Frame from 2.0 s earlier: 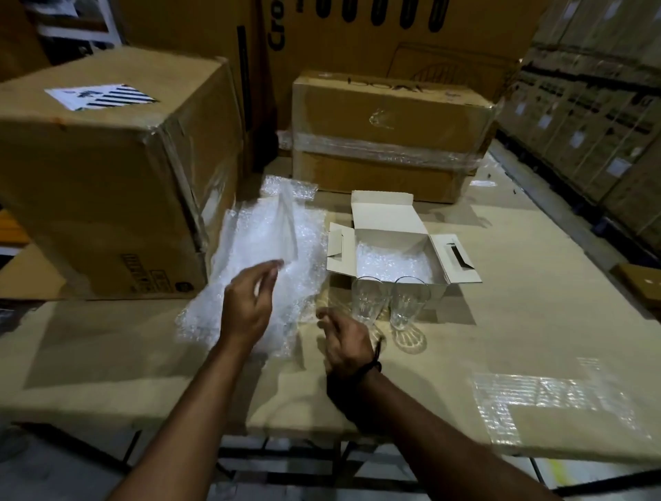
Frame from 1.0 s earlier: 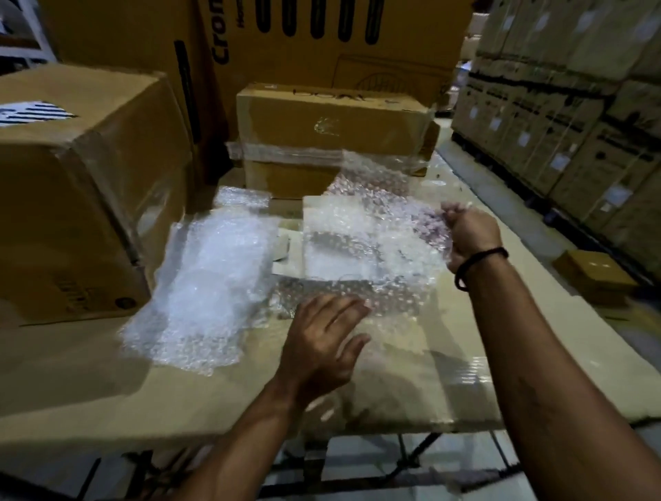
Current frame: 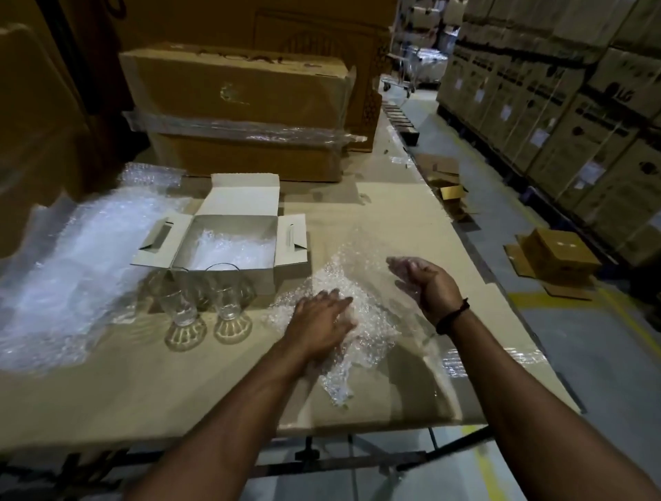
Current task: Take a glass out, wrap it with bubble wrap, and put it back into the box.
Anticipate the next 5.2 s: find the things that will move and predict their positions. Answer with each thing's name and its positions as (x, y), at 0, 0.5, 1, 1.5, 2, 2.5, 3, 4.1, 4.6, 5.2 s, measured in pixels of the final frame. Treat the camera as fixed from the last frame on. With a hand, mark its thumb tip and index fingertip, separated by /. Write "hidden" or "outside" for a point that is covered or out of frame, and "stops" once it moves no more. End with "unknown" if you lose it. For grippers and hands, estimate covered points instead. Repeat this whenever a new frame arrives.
clear drinking glass: (178, 300) (178, 300) (178, 300) (178, 300) (178, 300) (178, 300) (178, 300) (173, 299) (150, 310) (147, 310)
bubble wrap sheet: (356, 310) (319, 324) (318, 338) (325, 337) (347, 299) (345, 328) (327, 326) (175, 239) (131, 290) (130, 299)
left hand: (354, 316)/(349, 293) (294, 293)/(273, 274) (294, 331)/(309, 306) (300, 336)/(305, 312) (307, 284)/(314, 268) (303, 308)/(299, 300) (309, 319)/(309, 311) (186, 320)/(169, 286) (165, 327)/(155, 289) (159, 321)/(158, 297)
right hand: (405, 265)/(391, 264) (323, 364)/(311, 356) (328, 342)/(338, 307) (356, 336)/(366, 325) (394, 285)/(381, 284) (386, 333)/(388, 320) (333, 345)/(348, 331) (181, 268)/(192, 241) (147, 289)/(150, 294) (127, 291)/(145, 302)

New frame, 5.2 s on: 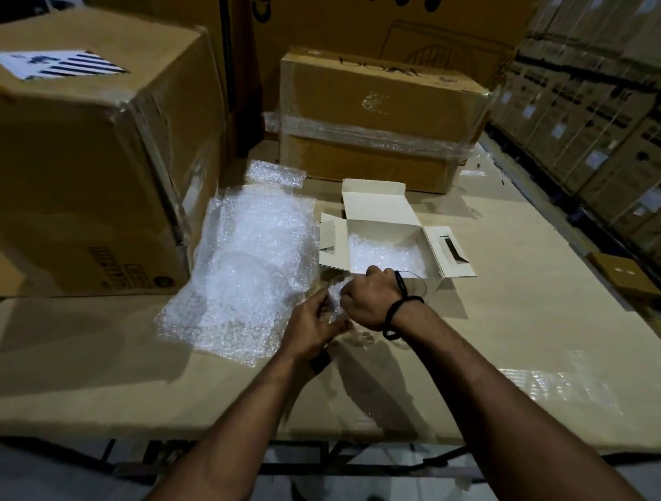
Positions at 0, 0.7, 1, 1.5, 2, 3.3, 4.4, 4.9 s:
bubble wrap sheet: hidden hidden hidden (255, 261) (264, 252) (485, 248) (548, 345) (512, 347)
left hand: (353, 322)/(343, 298) (352, 325)/(346, 292) (351, 324)/(345, 291) (293, 315)/(298, 284) (270, 253)/(268, 260) (479, 363)/(464, 357) (496, 322)/(492, 298) (470, 341)/(470, 306)
right hand: (343, 292)/(349, 303) (362, 296)/(339, 294) (361, 308)/(335, 292) (363, 321)/(350, 310) (292, 354)/(289, 337) (533, 246)/(540, 232) (589, 298)/(562, 284) (543, 361)/(505, 330)

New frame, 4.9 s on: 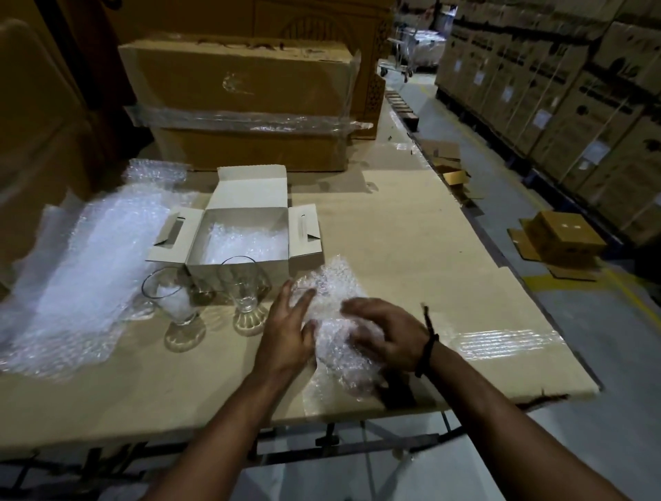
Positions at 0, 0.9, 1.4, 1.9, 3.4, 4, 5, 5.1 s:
bubble wrap sheet: (339, 320) (354, 324) (340, 310) (330, 318) (131, 265) (127, 276) (146, 290) (150, 290)
left hand: (314, 318)/(312, 283) (345, 315)/(338, 289) (314, 327)/(315, 288) (317, 329)/(327, 312) (185, 316)/(168, 288) (186, 318)/(174, 288) stops
right hand: (347, 331)/(340, 304) (374, 317)/(393, 295) (386, 315)/(373, 310) (346, 309)/(352, 306) (168, 280)/(159, 278) (168, 269)/(148, 256) (170, 301)/(161, 290) (171, 302)/(166, 293)

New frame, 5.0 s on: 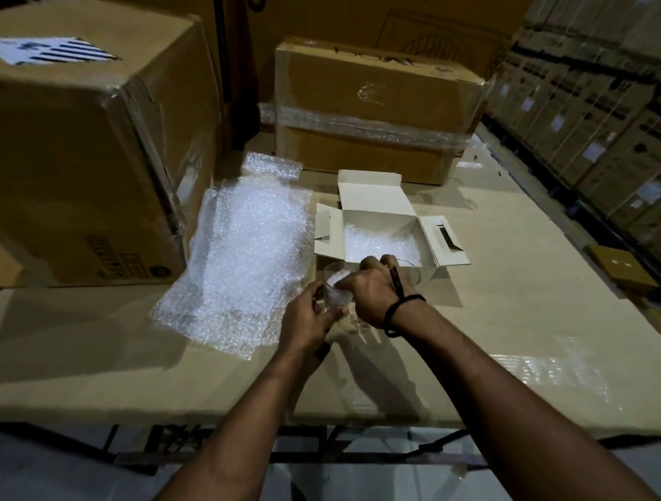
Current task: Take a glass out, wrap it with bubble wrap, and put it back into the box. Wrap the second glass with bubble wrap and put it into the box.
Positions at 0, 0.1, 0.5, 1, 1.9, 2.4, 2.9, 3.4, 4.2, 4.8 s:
clear drinking glass: (336, 290) (336, 291) (338, 286) (369, 229) (361, 246) stops
bubble wrap sheet: (336, 300) (335, 300) (336, 297) (367, 240) (361, 253) stops
bubble wrap sheet: (337, 282) (337, 282) (340, 278) (370, 221) (360, 237) stops
bubble wrap sheet: hidden hidden hidden hidden hidden (266, 248) (258, 255) (252, 266) (444, 284) (506, 303)
left hand: (346, 308)/(328, 282) (345, 308)/(328, 283) (349, 310)/(334, 285) (346, 295)/(331, 269) (353, 274)/(346, 275) (289, 276)/(298, 261) (247, 254)/(247, 254) (247, 274)/(246, 266) (424, 337)/(424, 312) (477, 321)/(477, 292)
right hand: (351, 294)/(333, 283) (349, 295)/(335, 285) (338, 295)/(347, 258) (372, 216)/(382, 206) (356, 241)/(372, 249) (358, 202)/(365, 199) (289, 305)/(297, 280) (303, 275)/(307, 299) (498, 250)/(498, 251) (547, 279)/(552, 280)

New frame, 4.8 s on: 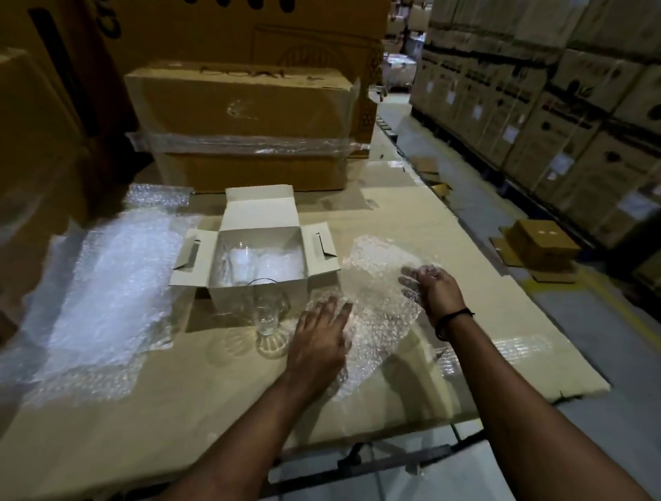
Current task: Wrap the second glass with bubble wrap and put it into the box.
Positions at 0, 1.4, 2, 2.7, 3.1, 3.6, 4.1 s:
bubble wrap sheet: (372, 305) (331, 338) (330, 334) (306, 348) (324, 348) (314, 324) (318, 318)
left hand: (347, 329)/(348, 298) (322, 355)/(321, 338) (323, 365)/(324, 346) (287, 370)/(305, 332) (314, 365)/(313, 323) (322, 350)/(321, 328) (289, 350)/(295, 347)
right hand: (413, 273)/(415, 274) (346, 337)/(350, 308) (373, 316)/(369, 304) (322, 389)/(318, 368) (330, 354)/(347, 345) (336, 341)/(337, 338) (346, 323)/(341, 317)

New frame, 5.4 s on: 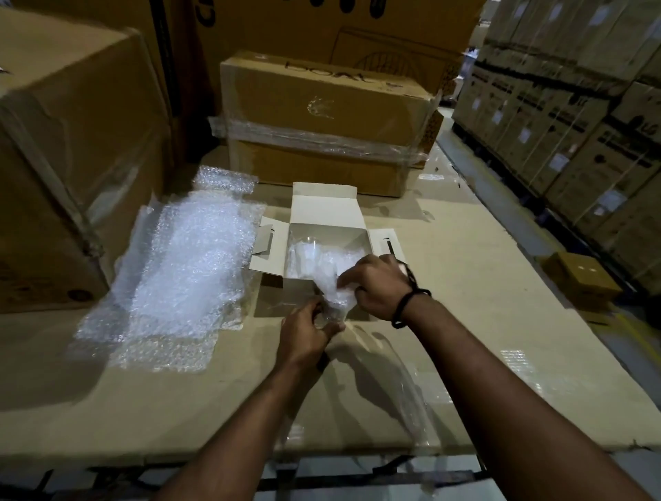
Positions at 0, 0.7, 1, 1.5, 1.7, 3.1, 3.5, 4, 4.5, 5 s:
bubble wrap sheet: (333, 284) (335, 293) (336, 299) (336, 308) (337, 310) (331, 304) stops
left hand: (346, 326)/(332, 308) (348, 324)/(332, 304) (347, 324)/(337, 302) (350, 323)/(334, 298) (349, 323)/(337, 297) (202, 278)/(194, 274) (217, 280)/(216, 281) (173, 279)/(157, 250) (186, 263)/(184, 260) (182, 259)/(181, 266)
right hand: (360, 288)/(333, 284) (354, 298)/(326, 286) (374, 296)/(342, 288) (353, 304)/(320, 296) (354, 309)/(321, 298) (247, 334)/(259, 304) stops

